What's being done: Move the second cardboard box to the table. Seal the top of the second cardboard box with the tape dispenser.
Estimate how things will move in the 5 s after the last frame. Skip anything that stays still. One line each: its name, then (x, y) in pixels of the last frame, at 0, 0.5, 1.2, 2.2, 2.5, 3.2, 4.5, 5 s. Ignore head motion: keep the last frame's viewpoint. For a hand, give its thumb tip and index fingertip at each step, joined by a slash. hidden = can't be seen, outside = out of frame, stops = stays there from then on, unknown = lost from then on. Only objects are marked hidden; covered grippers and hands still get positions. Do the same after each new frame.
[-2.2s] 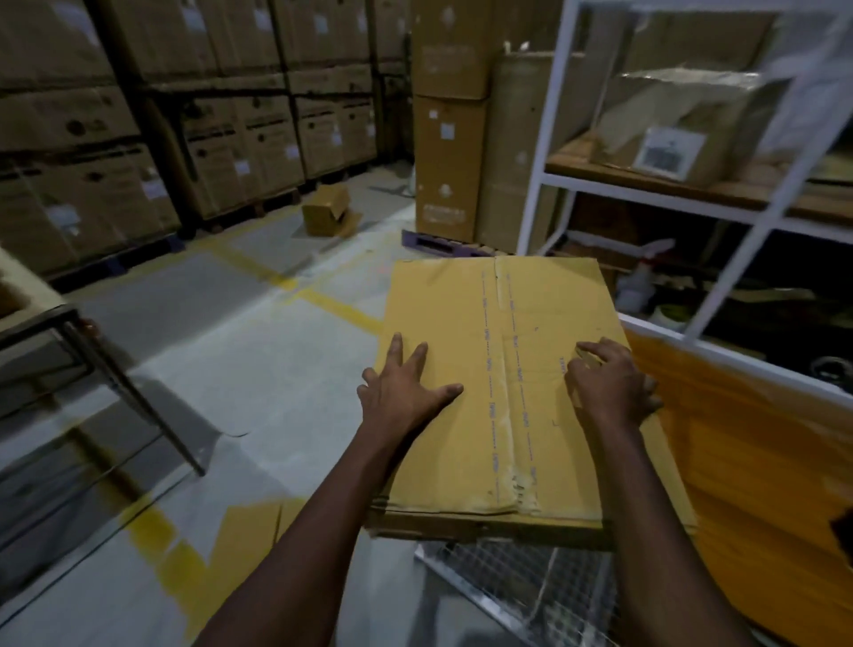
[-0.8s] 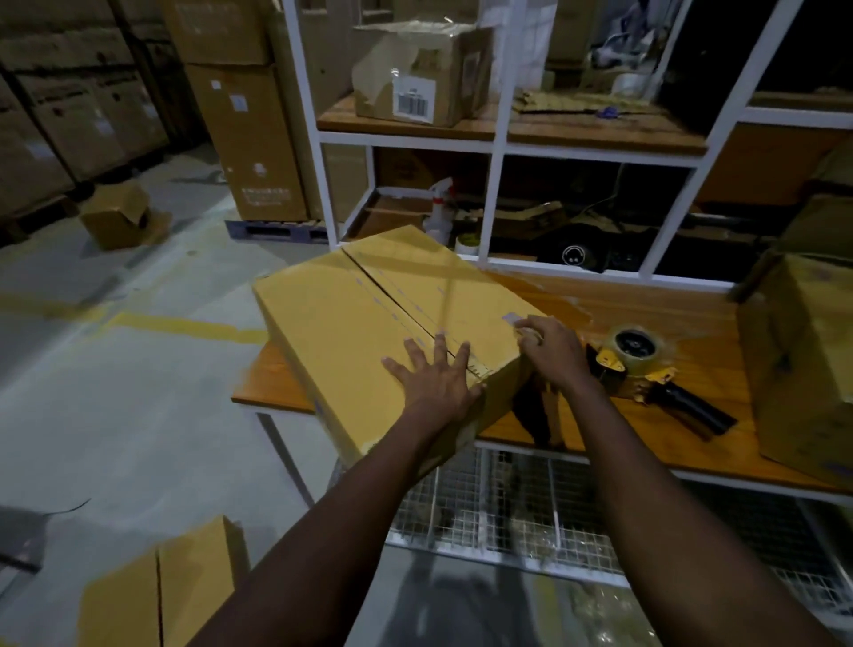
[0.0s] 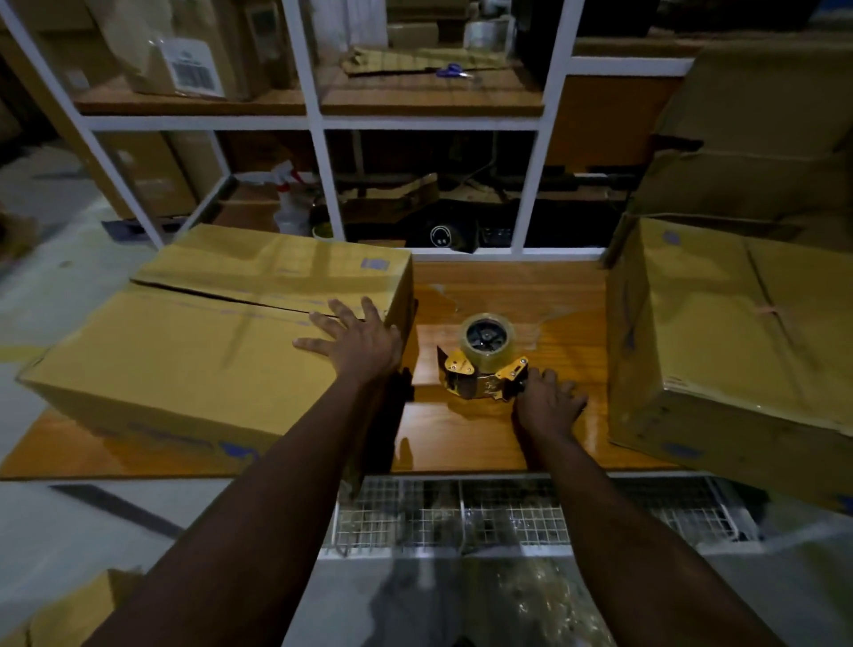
brown cardboard box with blue logo: (233, 340) (240, 337) (279, 348) (357, 353) (330, 353) (335, 347) stops
yellow and black tape dispenser: (486, 364) (489, 349) (368, 220) (243, 235) (235, 221) (220, 205) (223, 250) (234, 269)
left hand: (394, 326)/(362, 299) (399, 306)/(369, 292) (221, 300)/(223, 275) (217, 335)/(212, 306) (133, 288)/(140, 264) (148, 282)/(172, 290) (124, 305)/(124, 323) (151, 318)/(153, 342)
right hand: (524, 393)/(532, 381) (523, 377)/(534, 366) (401, 269)/(424, 253) (286, 262)/(294, 257) (285, 245)/(294, 243) (264, 237)/(276, 232) (273, 266)/(275, 266) (274, 278)/(279, 275)

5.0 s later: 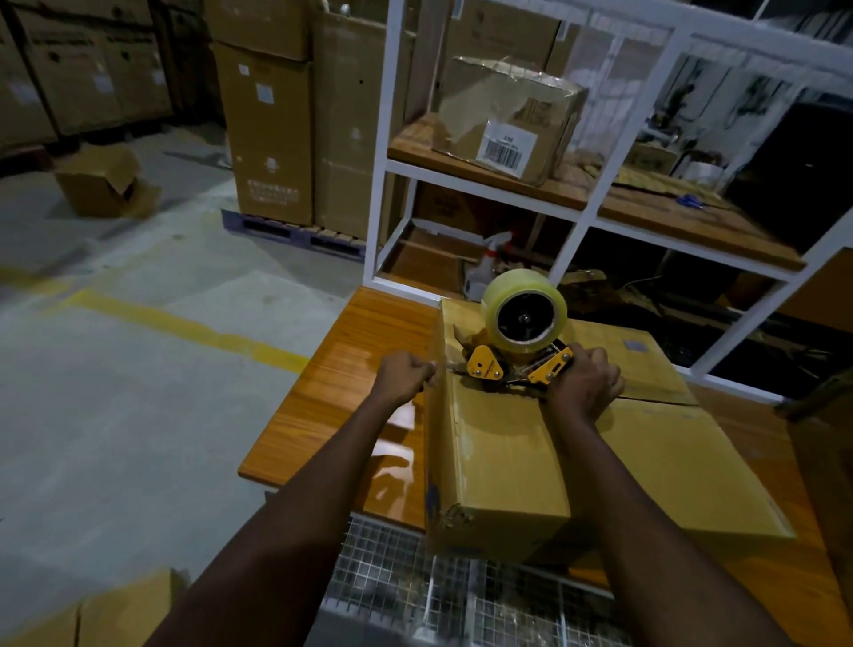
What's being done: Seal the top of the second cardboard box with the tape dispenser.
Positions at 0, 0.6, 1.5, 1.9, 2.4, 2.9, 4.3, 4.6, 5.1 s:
brown cardboard box with blue logo: (573, 434) (573, 434) (578, 433) (576, 434) (574, 435) (575, 435) (567, 442) (564, 442) (530, 432)
yellow and black tape dispenser: (521, 339) (519, 340) (519, 340) (518, 341) (517, 339) (555, 352) (589, 366) (610, 367) (608, 369)
left hand: (435, 363)/(433, 386) (435, 398)/(411, 393) (467, 398)/(439, 372) (480, 403)/(448, 336) (474, 398)/(454, 344) (467, 395)/(455, 350) (537, 408)/(507, 362) (533, 402)/(504, 360) (498, 386)/(463, 344)
right hand: (563, 359)/(564, 357) (562, 359)/(564, 357) (562, 360)/(564, 358) (565, 360)/(566, 358) (568, 353)/(568, 349) (599, 370)/(603, 366) (636, 392)/(644, 365) (656, 395)/(663, 366) (656, 402)/(658, 380)

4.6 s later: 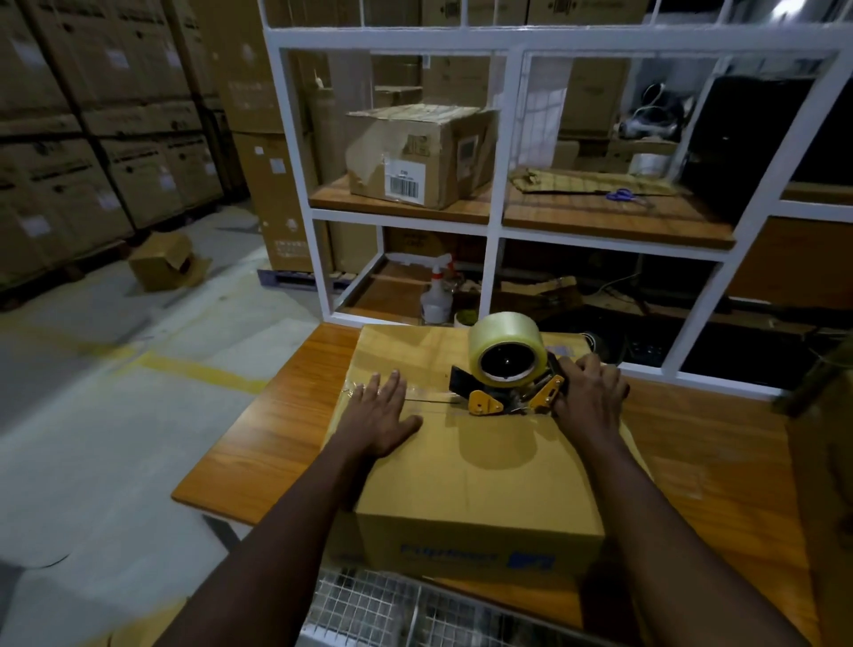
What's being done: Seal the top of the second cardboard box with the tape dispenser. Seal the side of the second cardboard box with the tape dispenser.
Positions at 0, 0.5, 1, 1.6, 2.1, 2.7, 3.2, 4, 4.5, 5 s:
brown cardboard box with blue logo: (473, 454) (432, 444) (377, 435) (382, 440) (384, 445) (400, 452) (396, 444) (395, 441) (388, 442) (386, 436)
yellow and black tape dispenser: (509, 374) (507, 375) (469, 372) (532, 384) (529, 384) (565, 389) (584, 399) (576, 421) (576, 438) (623, 424)
left hand: (420, 414)/(401, 376) (377, 401)/(364, 365) (404, 413)/(394, 370) (400, 408)/(392, 370) (503, 444)/(462, 387) (542, 461)/(499, 395) (533, 456)/(497, 395) (534, 458)/(507, 398) (538, 458)/(505, 398) (553, 456)/(514, 423)
right hand: (558, 397)/(562, 367) (556, 404)/(559, 381) (508, 404)/(516, 379) (579, 416)/(584, 395) (582, 412)/(582, 388) (607, 417)/(612, 403) (622, 435)/(631, 425) (624, 444)/(626, 450) (597, 487)/(602, 488) (652, 462)/(658, 470)

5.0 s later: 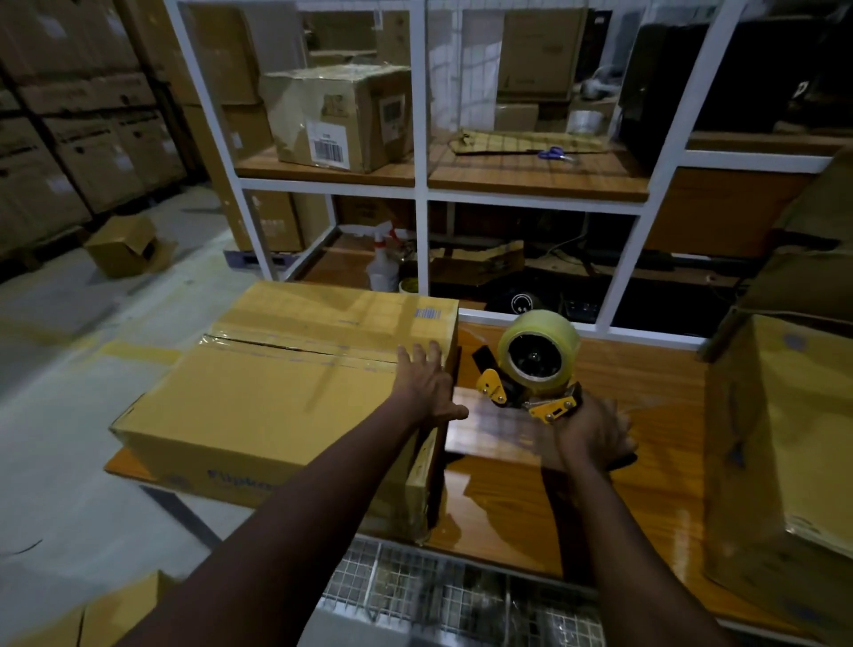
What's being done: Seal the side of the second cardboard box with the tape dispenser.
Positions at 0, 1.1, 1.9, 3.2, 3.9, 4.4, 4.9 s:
brown cardboard box with blue logo: (300, 396) (330, 410) (385, 411) (394, 393) (405, 384) stops
yellow and black tape dispenser: (536, 375) (341, 304) (348, 301) (352, 335) (345, 312) (325, 299) (310, 301)
left hand: (465, 407)/(435, 379) (240, 349)/(253, 323) (211, 379)/(247, 341) (291, 445)/(271, 421) (252, 377)/(250, 353) (236, 373)/(249, 348) (252, 368)/(274, 376)
right hand: (561, 408)/(565, 415) (397, 331)/(404, 302) (385, 325)/(390, 319) (394, 359)/(405, 351) (392, 339)/(403, 329) (355, 341)/(365, 328) (334, 348)/(343, 332)

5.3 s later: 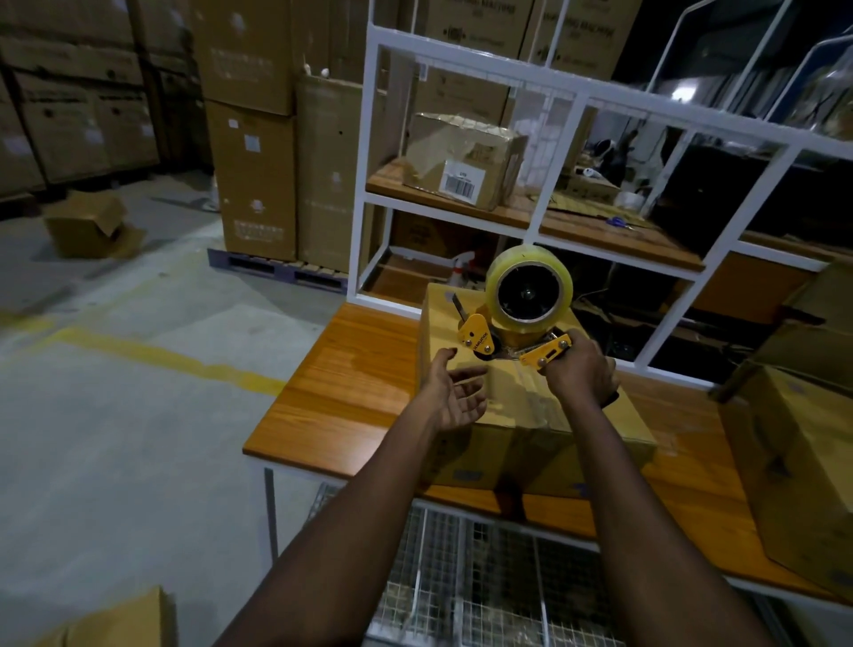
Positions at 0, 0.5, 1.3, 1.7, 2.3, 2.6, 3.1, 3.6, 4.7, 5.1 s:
yellow and black tape dispenser: (525, 313) (534, 311) (523, 341) (522, 371) (521, 381) (514, 382) (515, 382) (513, 386) (565, 395) (606, 402)
left hand: (455, 350)/(486, 376) (476, 360)/(488, 366) (404, 399)/(406, 408) (409, 407)/(410, 423) (420, 418)/(421, 438) (427, 417)/(419, 453) (435, 469)/(427, 421) (449, 453)/(438, 406) (520, 454)/(483, 402) (503, 452)/(469, 401)
right hand: (545, 356)/(554, 347) (548, 357)/(555, 347) (537, 374)/(545, 362) (552, 407)/(552, 381) (558, 410)/(556, 389) (552, 407)/(552, 387) (561, 410)/(555, 382) (552, 406)/(556, 388) (622, 414)/(619, 393) (658, 420)/(660, 405)

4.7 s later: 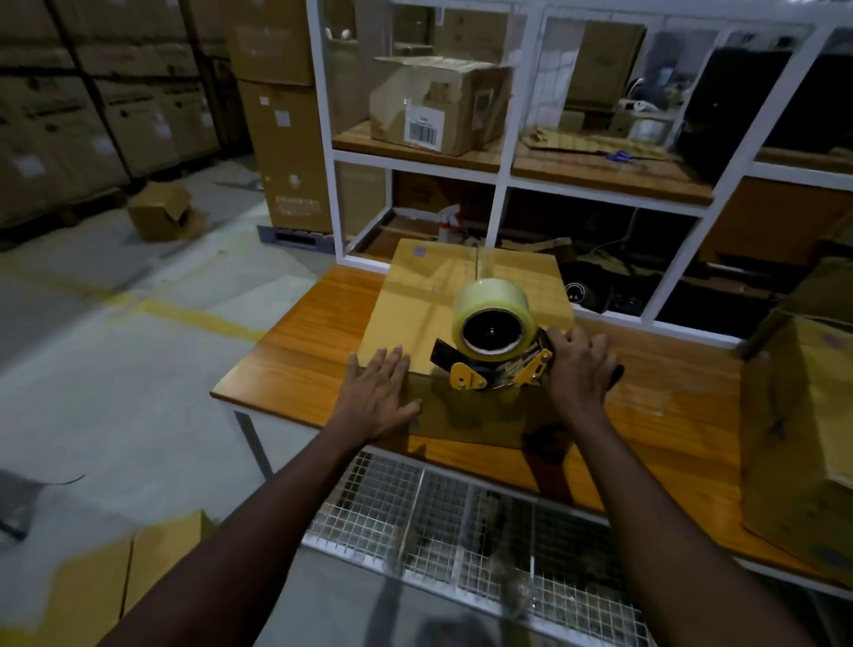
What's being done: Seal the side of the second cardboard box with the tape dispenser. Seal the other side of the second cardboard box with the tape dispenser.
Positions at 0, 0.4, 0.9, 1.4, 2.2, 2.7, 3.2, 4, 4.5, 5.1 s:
brown cardboard box with blue logo: (469, 344) (477, 348) (476, 351) (481, 354) (485, 351) (485, 347) (483, 344) (466, 345) (460, 344) (446, 340)
yellow and black tape dispenser: (494, 344) (542, 351) (516, 350) (578, 365) (617, 381) (641, 402) (616, 410) (657, 411) (541, 306) (462, 292)
left hand: (420, 399)/(405, 351) (408, 397)/(393, 349) (471, 401)/(447, 354) (475, 399)/(448, 352) (521, 414)/(492, 362) (550, 421)/(527, 366) (561, 428)/(531, 367) (546, 419)/(528, 364) (368, 372)/(342, 340) (337, 372)/(337, 366)
right hand: (553, 364)/(553, 342) (599, 371)/(602, 355) (585, 370)/(578, 352) (634, 403)/(634, 372) (648, 416)/(650, 407) (663, 432)/(670, 430) (638, 437)/(640, 446) (672, 451)/(669, 457) (567, 334)/(569, 344) (487, 326)/(493, 324)

